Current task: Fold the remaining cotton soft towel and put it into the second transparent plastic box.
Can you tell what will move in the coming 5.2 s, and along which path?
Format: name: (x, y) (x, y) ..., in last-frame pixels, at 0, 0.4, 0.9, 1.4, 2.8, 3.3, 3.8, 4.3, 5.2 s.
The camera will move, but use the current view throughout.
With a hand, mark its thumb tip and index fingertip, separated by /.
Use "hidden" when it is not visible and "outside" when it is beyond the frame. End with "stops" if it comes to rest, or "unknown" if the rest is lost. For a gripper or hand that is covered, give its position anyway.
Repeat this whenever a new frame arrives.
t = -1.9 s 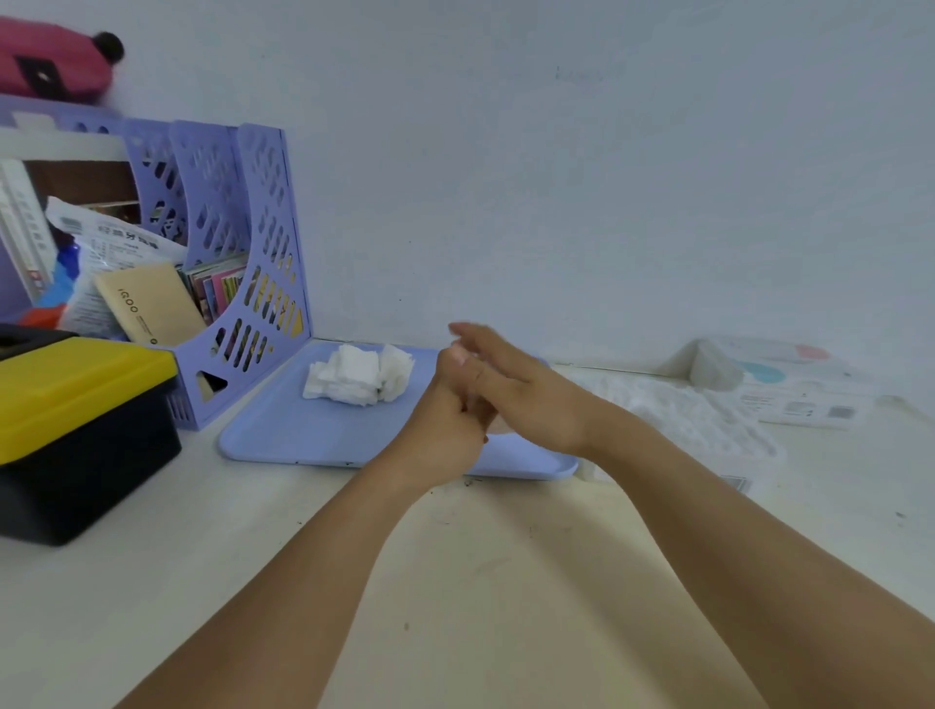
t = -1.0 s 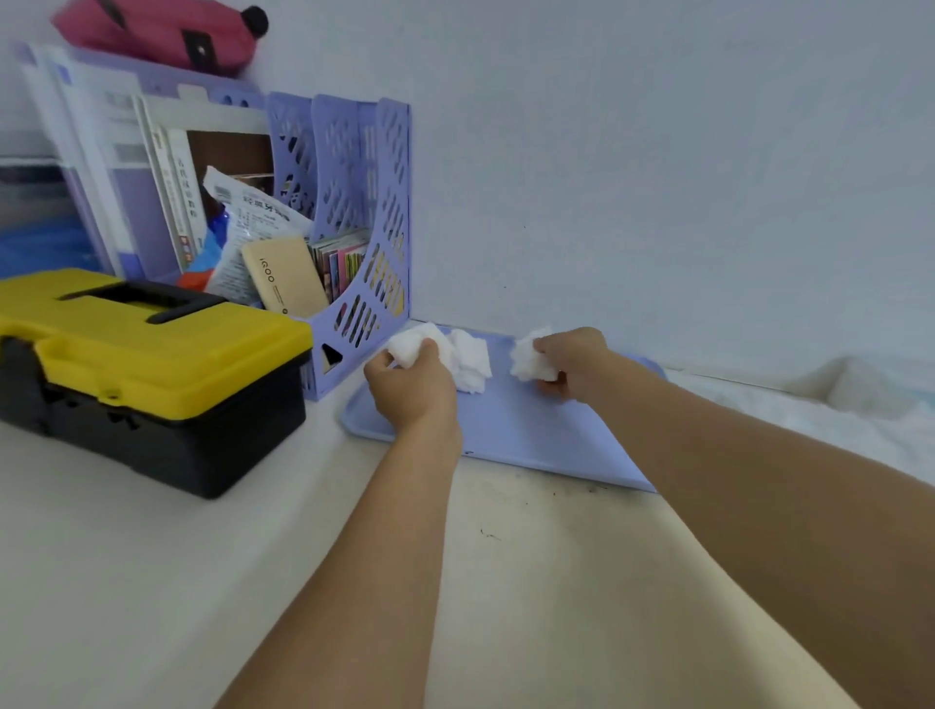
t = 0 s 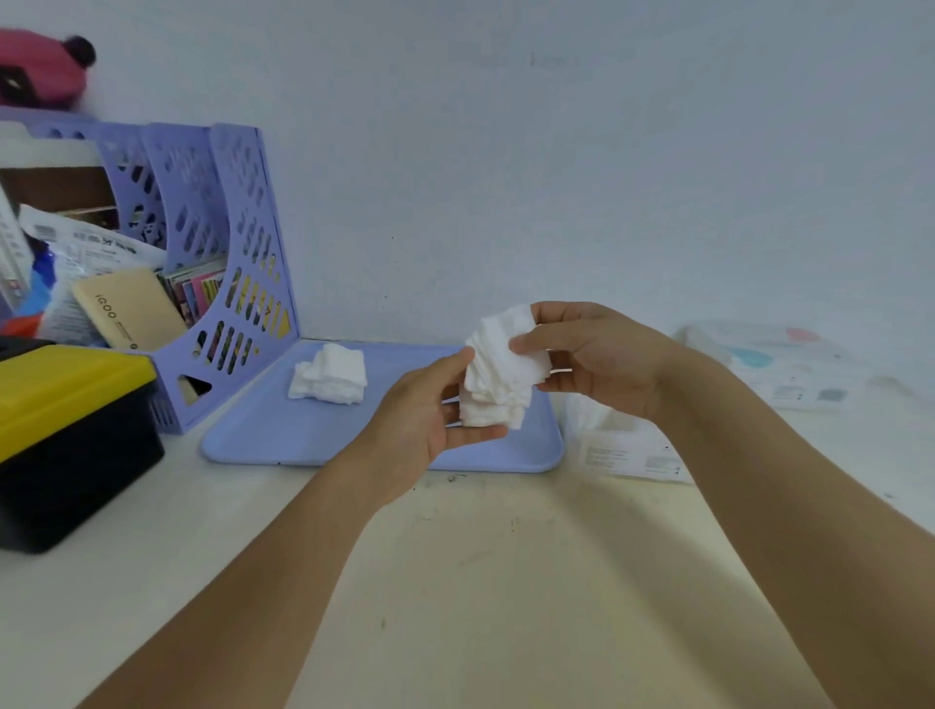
stack of white cotton towels: (501, 368) (495, 371) (486, 350) (488, 358) (481, 348) (478, 356) (475, 355) (470, 355) (478, 364)
left hand: (465, 352)/(497, 367) (475, 358)/(504, 370) (464, 366)/(486, 360) (458, 360)/(486, 358) (456, 354)/(479, 358) (455, 353)/(479, 356) (448, 353)/(474, 356) (440, 357)/(469, 362) (454, 362)/(480, 358)
right hand: (516, 347)/(498, 336) (505, 357)/(496, 346) (510, 328)/(511, 325) (504, 345)/(503, 341) (501, 316)/(520, 316) (491, 328)/(503, 344) (498, 321)/(510, 339) (494, 329)/(515, 348) (491, 339)/(507, 348)

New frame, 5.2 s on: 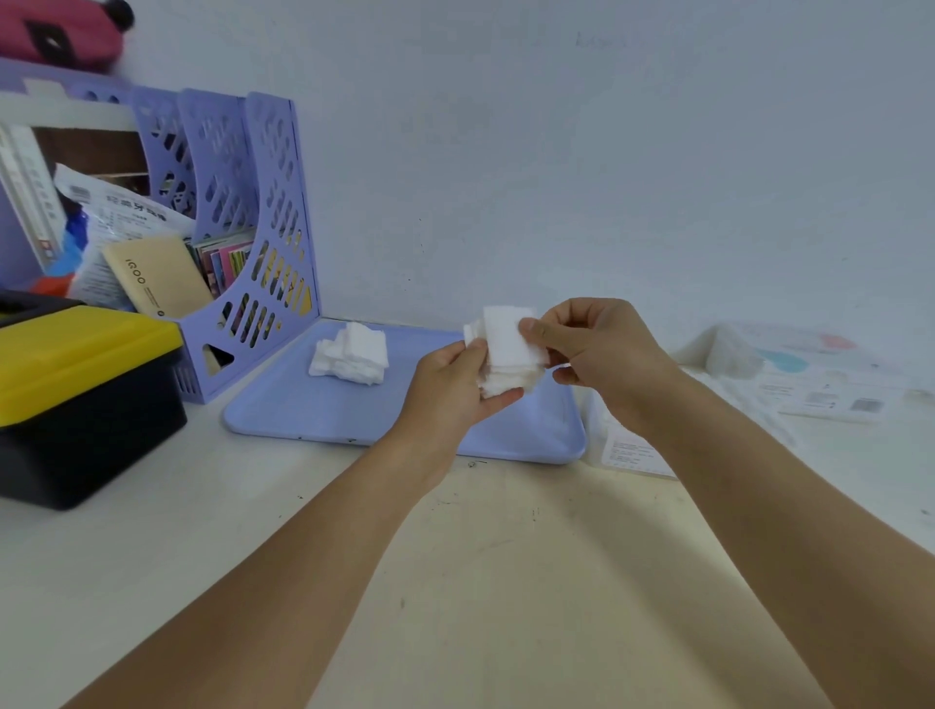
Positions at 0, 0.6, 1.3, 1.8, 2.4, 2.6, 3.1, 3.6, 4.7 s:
stack of white cotton towels: (507, 349) (521, 353) (650, 409) hidden hidden hidden hidden hidden hidden
stack of white cotton towels: (352, 354) (352, 354) (352, 354) (352, 354) (352, 354) (352, 354) (352, 354) (359, 356) (578, 374)
left hand: (482, 346)/(508, 344) (517, 358)/(502, 317) (618, 465)/(633, 410) (620, 461)/(634, 425) (620, 463)/(622, 425) (613, 456)/(611, 418) (305, 310)/(277, 290) (338, 353)/(330, 350) (558, 362)/(585, 363)
right hand: (522, 324)/(538, 335) (514, 326)/(498, 322) (607, 394)/(646, 403) (629, 413)/(662, 403) (625, 413)/(613, 420) (631, 415)/(644, 435) (408, 336)/(405, 331) (362, 367)/(340, 352) (621, 410)/(615, 352)

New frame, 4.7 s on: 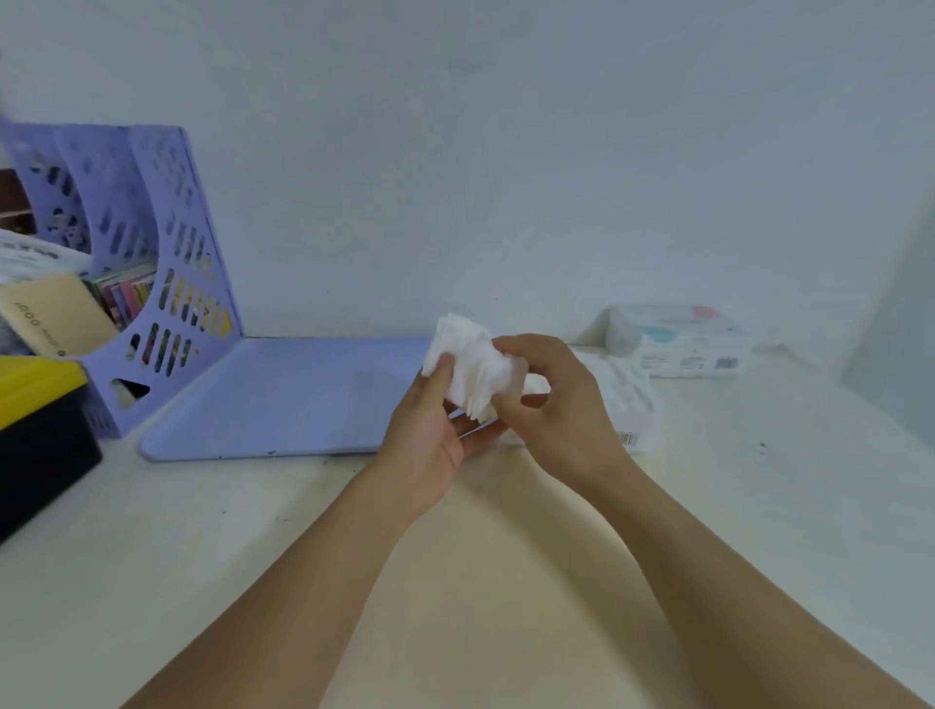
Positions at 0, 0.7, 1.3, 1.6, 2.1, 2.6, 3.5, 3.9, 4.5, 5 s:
stack of white cotton towels: (473, 365) (471, 394) (486, 381) (489, 383) (487, 374) (485, 377) (496, 378) (493, 383) (483, 387) (471, 373)
left hand: (450, 357)/(478, 356) (445, 375)/(486, 387) (459, 372)/(484, 369) (466, 373)/(488, 367) (481, 375)/(477, 352) (493, 392)/(491, 356) (481, 391)/(492, 371) (475, 358)/(499, 364) (479, 379)/(517, 378) (447, 340)/(495, 351)
right hand: (506, 393)/(494, 344) (481, 428)/(481, 409) (520, 396)/(516, 398) (522, 397)/(507, 401) (527, 385)/(519, 355) (513, 396)/(514, 399) (508, 399)/(502, 360) (493, 403)/(508, 374) (453, 386)/(470, 356) (435, 390)/(485, 319)

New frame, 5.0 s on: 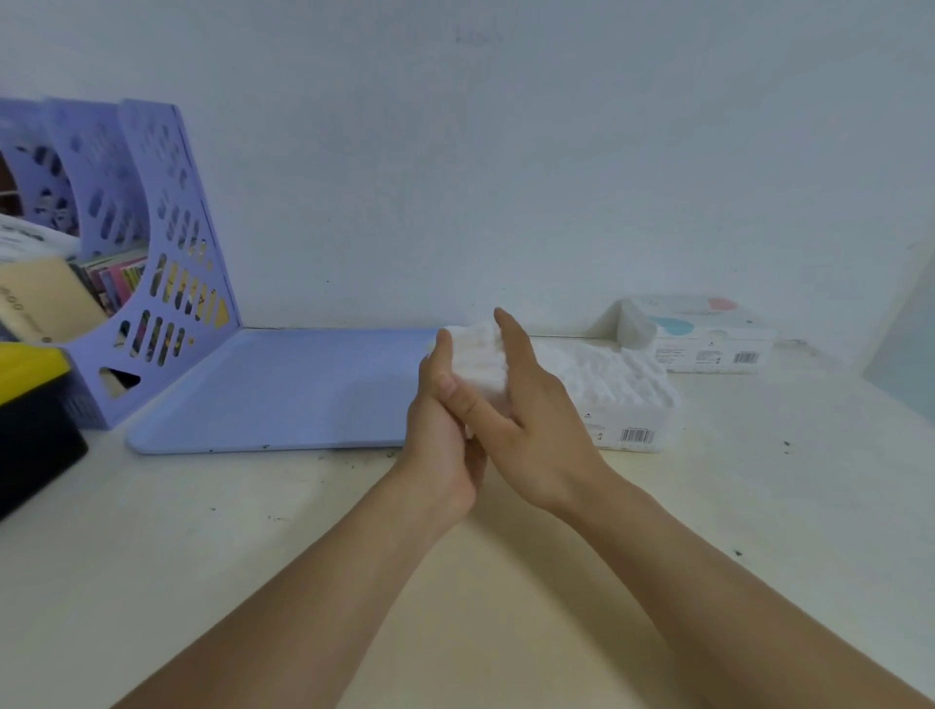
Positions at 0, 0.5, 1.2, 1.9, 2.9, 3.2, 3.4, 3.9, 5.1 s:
stack of white cotton towels: (478, 363) (496, 399) (503, 373) (504, 387) (526, 362) (571, 319) (511, 340) (553, 377) (538, 398)
left hand: (452, 327)/(503, 340) (503, 335)/(536, 365) (484, 330)/(547, 357) (489, 339)/(527, 356) (475, 324)/(503, 316) (532, 439)/(501, 367) (517, 418)/(495, 394) (529, 426)/(524, 392) (519, 414)/(511, 420)
right hand: (440, 379)/(493, 306) (481, 373)/(483, 346) (482, 422)/(494, 334) (472, 380)/(489, 310) (508, 348)/(492, 351) (564, 304)/(555, 299) (495, 326)/(498, 350) (529, 367)/(535, 371) (510, 387)/(541, 407)

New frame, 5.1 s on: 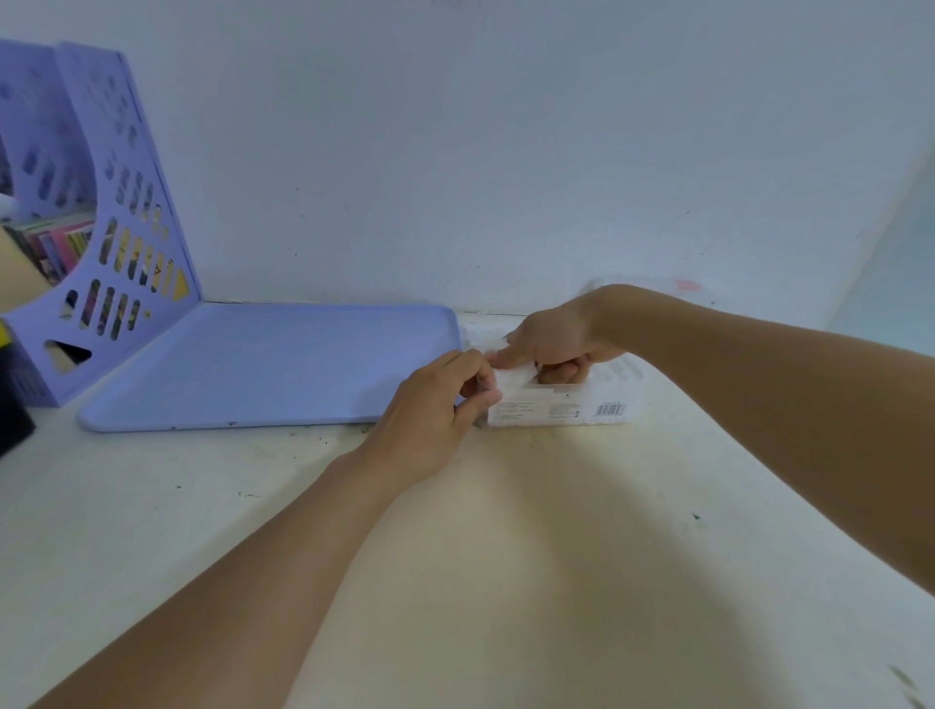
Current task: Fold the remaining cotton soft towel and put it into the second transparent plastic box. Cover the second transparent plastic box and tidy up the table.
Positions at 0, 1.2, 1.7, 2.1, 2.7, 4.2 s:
transparent plastic box with lid: (564, 392) (564, 392) (585, 380) (587, 391) (597, 389) (514, 307)
left hand: (494, 390)/(486, 396) (485, 392)/(490, 370) (492, 370)/(486, 340) (476, 364)/(463, 316) (507, 359)/(468, 292) (449, 385)/(458, 378)
right hand: (485, 363)/(515, 383) (501, 360)/(501, 357) (626, 345)/(607, 348) (617, 346)/(607, 352) (587, 340)/(612, 295) (528, 322)/(521, 279)

